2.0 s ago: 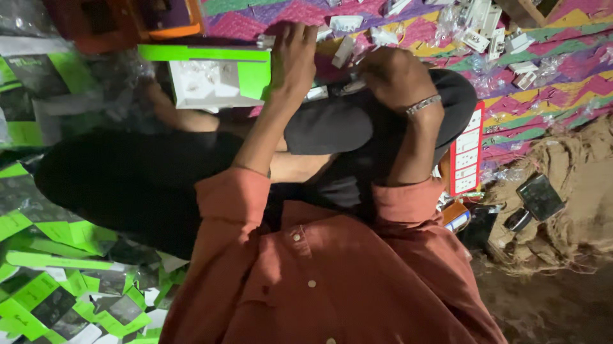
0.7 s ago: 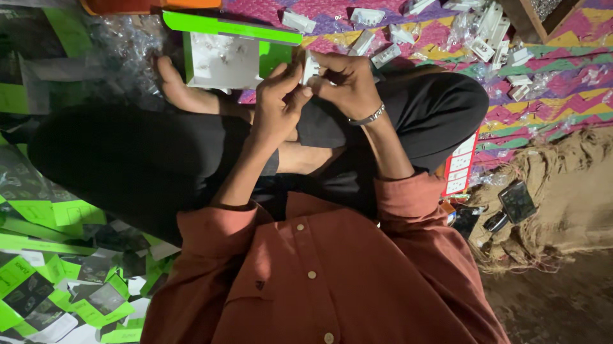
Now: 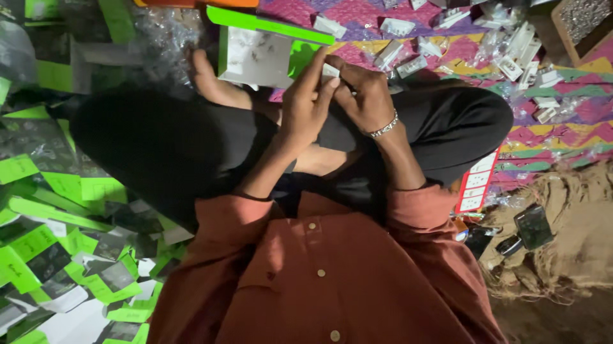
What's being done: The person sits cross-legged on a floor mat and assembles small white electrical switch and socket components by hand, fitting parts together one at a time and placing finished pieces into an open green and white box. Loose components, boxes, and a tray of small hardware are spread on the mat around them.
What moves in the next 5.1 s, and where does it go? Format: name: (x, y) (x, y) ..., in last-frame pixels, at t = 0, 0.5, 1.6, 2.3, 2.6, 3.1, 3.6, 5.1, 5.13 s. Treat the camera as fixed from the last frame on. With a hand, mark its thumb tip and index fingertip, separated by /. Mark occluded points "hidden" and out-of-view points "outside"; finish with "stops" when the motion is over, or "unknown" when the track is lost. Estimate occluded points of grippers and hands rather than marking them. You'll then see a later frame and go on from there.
white switch module: (330, 72) (328, 70) (326, 78) (333, 76) (323, 75) (306, 70) (303, 64) (307, 59) (306, 58)
clear plastic wrapper: hidden hidden hidden (351, 80) (338, 72) (321, 70) (320, 78) (323, 70) (323, 69)
left hand: (334, 80)/(323, 46) (335, 76)/(329, 45) (325, 68)/(329, 51) (338, 83)/(330, 58) (325, 82)/(320, 58) (310, 74)/(309, 54) (301, 66)/(302, 46) (323, 71)/(308, 34) (322, 71)/(306, 35)
right hand: (337, 85)/(333, 63) (338, 80)/(333, 60) (341, 81)/(342, 69) (344, 84)/(351, 78) (339, 68)/(328, 74) (323, 70)/(322, 62) (322, 82)/(321, 65) (325, 77)/(322, 63) (325, 76)/(321, 63)

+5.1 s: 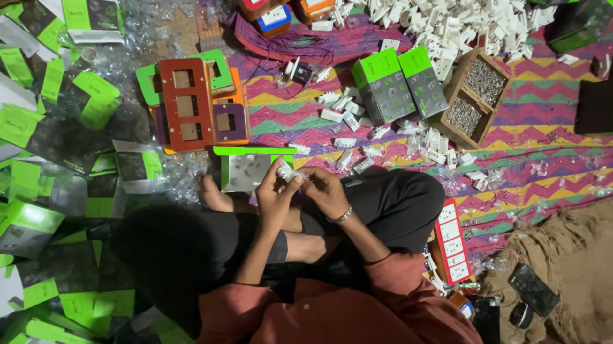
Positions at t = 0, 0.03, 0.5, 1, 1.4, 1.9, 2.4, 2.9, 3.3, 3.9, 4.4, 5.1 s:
white switch module: (286, 172) (286, 172) (291, 177) (297, 190) (306, 187) (325, 163) hidden hidden hidden hidden hidden hidden
white switch module: (300, 149) (300, 149) (300, 149) (300, 149) (300, 149) (300, 149) (300, 149) (314, 156) (326, 161) (316, 184) (299, 183) (290, 183)
clear plastic wrapper: (300, 178) (299, 178) (321, 170) (344, 161) hidden hidden hidden hidden hidden hidden hidden hidden
left hand: (299, 178)/(285, 156) (299, 178)/(284, 157) (307, 186)/(295, 160) (300, 196)/(303, 177) (310, 197)/(313, 178) (311, 183)/(316, 162) (297, 175)/(302, 169) (293, 173)/(297, 168) (315, 182)/(312, 166) (314, 190)/(313, 170) (306, 196)/(298, 167) (286, 190)/(282, 171)
right hand: (302, 183)/(298, 173) (302, 182)/(298, 173) (306, 190)/(297, 176) (359, 156)/(354, 157) (342, 187)/(327, 177) (344, 182)/(339, 168) (307, 171)/(304, 142) (295, 162)/(293, 144) (329, 167)/(337, 151) (322, 182)/(319, 171) (302, 186)/(300, 176) (290, 196)/(286, 167)

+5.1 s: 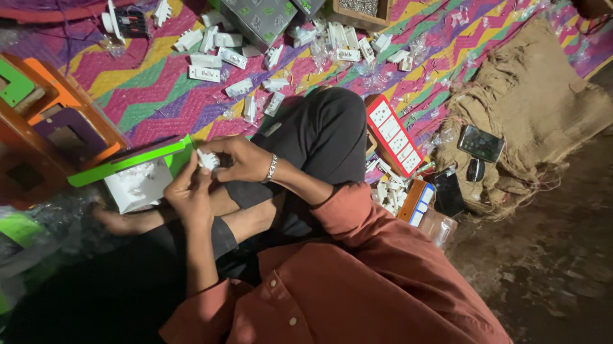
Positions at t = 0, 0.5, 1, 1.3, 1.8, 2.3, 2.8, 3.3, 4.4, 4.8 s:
white switch module: (208, 160) (206, 166) (192, 160) (195, 161) (198, 162) (201, 166) (200, 167) (198, 166) (200, 162) (205, 161)
left hand: (210, 167)/(194, 149) (202, 161)/(192, 145) (198, 159)/(195, 148) (196, 158)/(191, 155) (204, 159)/(197, 157) (199, 159)/(195, 160) (203, 159)/(198, 159) (202, 157)/(197, 158) (212, 162)/(200, 149) (211, 159)/(203, 145)
right hand: (213, 175)/(192, 146) (210, 164)/(190, 146) (200, 164)/(191, 150) (206, 171)/(194, 155) (207, 167)/(201, 159) (207, 172)/(204, 164) (207, 168)/(202, 160) (210, 173)/(204, 164) (216, 170)/(209, 155) (227, 162)/(219, 154)

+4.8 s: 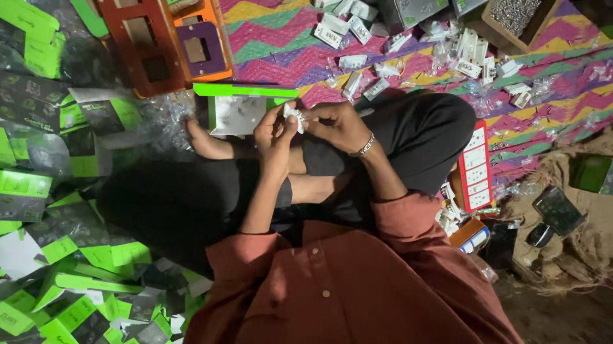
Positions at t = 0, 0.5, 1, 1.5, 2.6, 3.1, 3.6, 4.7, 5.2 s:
white switch module: (294, 117) (292, 116) (290, 112) (280, 116) (313, 110) hidden hidden hidden hidden
white switch module: hidden hidden hidden hidden hidden hidden (308, 114) (288, 132) (341, 156)
clear plastic wrapper: hidden hidden hidden hidden (334, 113) (329, 84) hidden hidden hidden
left hand: (294, 118)/(290, 102) (289, 115)/(285, 101) (288, 114)/(284, 100) (267, 115)/(270, 106) (287, 104)/(296, 96) (276, 111)/(249, 102) (301, 115)/(308, 97) (285, 129)/(287, 121) (332, 148)/(335, 152)
right hand: (308, 126)/(303, 116) (316, 118)/(307, 116) (304, 123)/(303, 111) (301, 119)/(293, 114) (341, 91)/(337, 102) (346, 97)/(347, 95) (312, 119)/(311, 103) (363, 62)/(356, 48) unknown

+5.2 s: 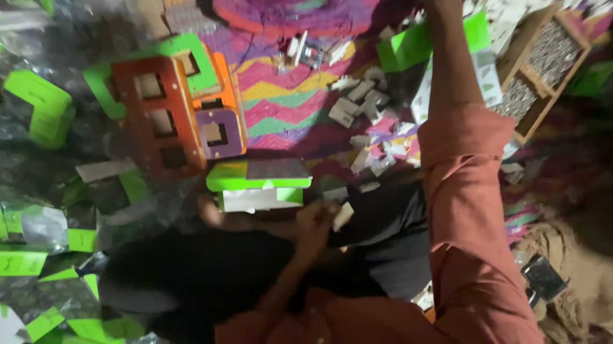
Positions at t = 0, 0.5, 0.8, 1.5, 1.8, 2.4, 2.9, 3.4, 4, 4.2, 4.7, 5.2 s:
white switch module: (342, 216) (359, 153) (352, 141) (335, 109) (343, 140) (303, 161) (312, 169) (310, 169) (282, 150) (308, 180) (317, 189) (303, 179)
open green and white box: (260, 187) (260, 187) (260, 187) (260, 187) (260, 187) (260, 187) (260, 187) (270, 181) (252, 177) (265, 177) stops
small screwdriver: hidden hidden (478, 133) (432, 120) (366, 144) (326, 172) (329, 178) (365, 164) (338, 160) hidden hidden hidden
left hand: (333, 209)/(336, 211) (339, 142)/(351, 135) (342, 134)/(333, 114) (353, 103)/(345, 80) (325, 141)/(332, 150) (293, 163)/(308, 149) (301, 173)/(319, 156) (302, 169)/(313, 153) (271, 152)/(282, 130) (294, 173)/(313, 166) (310, 188)/(320, 177) (300, 182)/(309, 170)

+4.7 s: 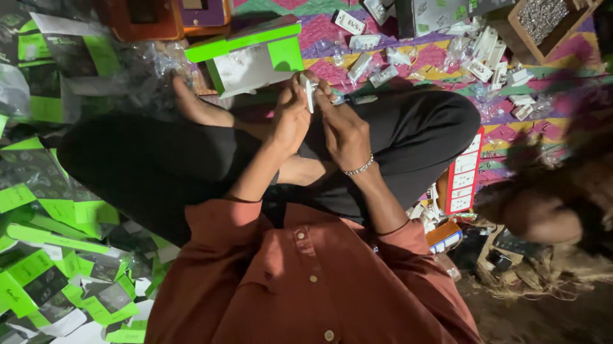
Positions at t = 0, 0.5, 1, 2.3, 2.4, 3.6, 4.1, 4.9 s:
white switch module: (309, 95) (294, 78) (313, 100) (320, 106) (315, 109) (323, 99) (314, 90) (320, 93)
left hand: (301, 90)/(314, 82) (291, 80)/(302, 69) (311, 95)/(321, 92) (312, 91)/(326, 87) (305, 92)/(320, 86) (322, 93)/(329, 91) (317, 87)/(321, 82) (315, 96)/(314, 87)
right hand: (327, 116)/(318, 93) (330, 132)/(314, 111) (321, 109)/(340, 123) (352, 85)/(351, 84) (361, 79)/(358, 80) (342, 82)/(344, 85) (330, 105)/(339, 96) (335, 89)/(334, 86)

